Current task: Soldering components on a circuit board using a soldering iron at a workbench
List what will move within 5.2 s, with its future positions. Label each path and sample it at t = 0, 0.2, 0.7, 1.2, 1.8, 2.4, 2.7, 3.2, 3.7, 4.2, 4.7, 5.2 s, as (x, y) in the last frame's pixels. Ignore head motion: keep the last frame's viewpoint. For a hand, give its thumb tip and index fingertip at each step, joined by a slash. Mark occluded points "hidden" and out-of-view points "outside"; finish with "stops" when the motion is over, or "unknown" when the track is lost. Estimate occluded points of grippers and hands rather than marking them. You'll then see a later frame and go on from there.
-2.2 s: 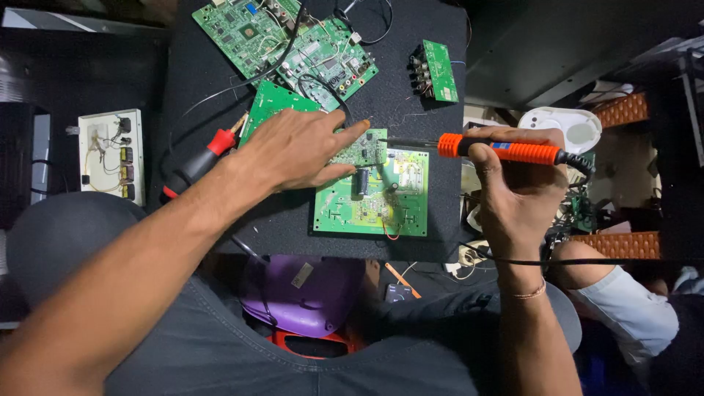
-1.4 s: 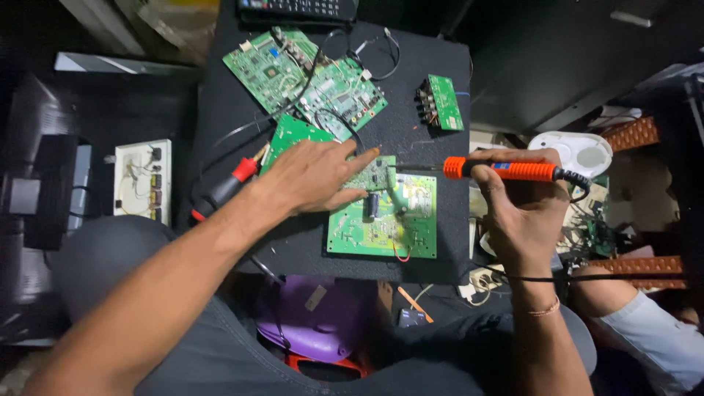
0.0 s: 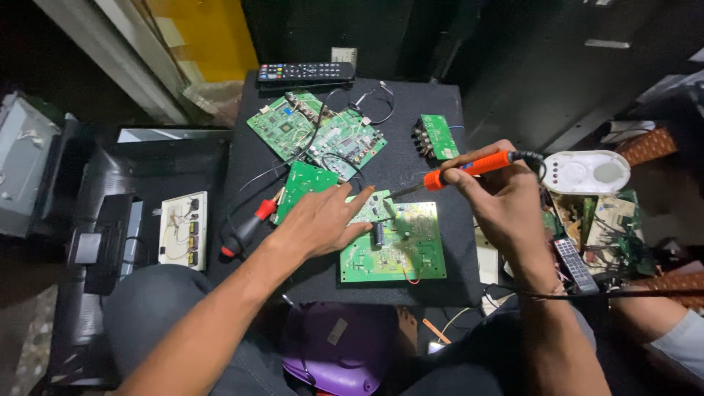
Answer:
orange soldering iron: (462, 172) (463, 174) (458, 184) (454, 188) (447, 186) (445, 190) (451, 191) (469, 182) (464, 181) (465, 179) (474, 179) (473, 178)
right hand: (446, 171)/(458, 161) (445, 174)/(458, 164) (434, 185)/(448, 176) (433, 188)/(446, 180) (421, 189)/(435, 178) (424, 192)/(437, 181) (426, 189)/(441, 180) (451, 173)/(466, 171) (454, 167)/(470, 170) (452, 165)/(467, 169) (469, 163)/(483, 169) (466, 163)/(480, 167)

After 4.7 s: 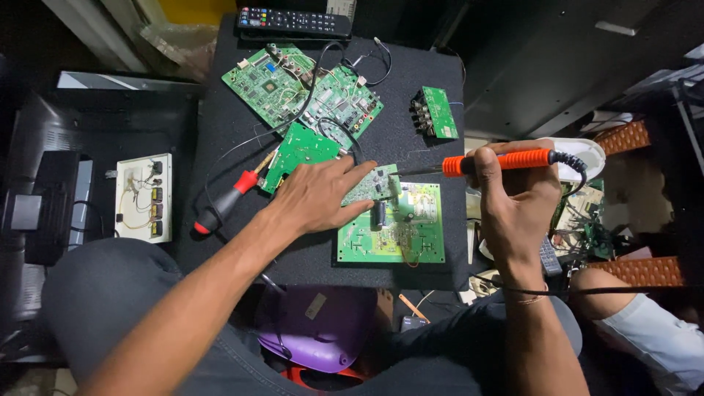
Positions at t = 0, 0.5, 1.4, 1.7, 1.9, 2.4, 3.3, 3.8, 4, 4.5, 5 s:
orange soldering iron: (487, 163) (486, 162) (485, 160) (485, 159) (485, 160) (483, 159) (479, 162) (478, 162) (477, 162) (471, 167) (470, 167)
right hand: (485, 145)/(497, 152) (481, 144)/(495, 150) (478, 143)/(491, 150) (479, 140)/(493, 149) (480, 140)/(494, 151) (474, 142)/(489, 150) (471, 146)/(487, 152) (468, 147)/(485, 153) (469, 149)/(486, 153) (455, 152)/(475, 150) (458, 153)/(478, 154)

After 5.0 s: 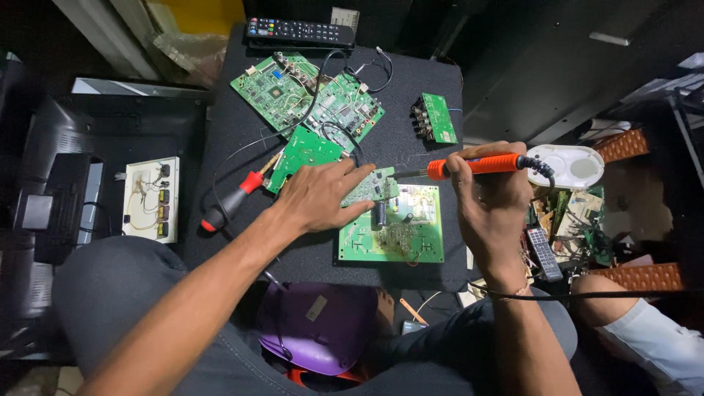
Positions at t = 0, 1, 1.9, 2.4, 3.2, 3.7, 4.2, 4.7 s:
orange soldering iron: (466, 167) (468, 165) (480, 159) (481, 160) (484, 154) stops
right hand: (455, 154)/(473, 155) (456, 154)/(480, 157) (468, 142)/(495, 157) (470, 142)/(495, 158) (475, 140)/(496, 155) (482, 130)/(492, 142) (471, 148)/(468, 157) (484, 135)/(473, 153)

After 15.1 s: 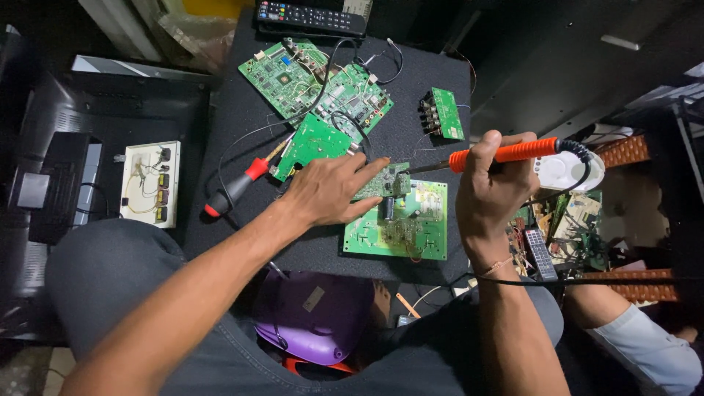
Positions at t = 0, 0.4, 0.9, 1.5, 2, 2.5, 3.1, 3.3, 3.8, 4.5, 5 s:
orange soldering iron: (495, 155) (494, 155) (495, 155) (494, 155) (492, 153) (490, 154) (488, 153) (488, 153) (488, 152) (487, 153) (523, 162)
right hand: (494, 131)/(488, 149) (493, 133)/(487, 152) (493, 132)/(489, 150) (493, 133)/(487, 151) (493, 133)/(488, 150) (491, 135)/(482, 150) (492, 134)/(482, 149) (491, 135)/(480, 149) (489, 135)/(481, 150) (492, 136)/(481, 150) (533, 137)/(520, 154)

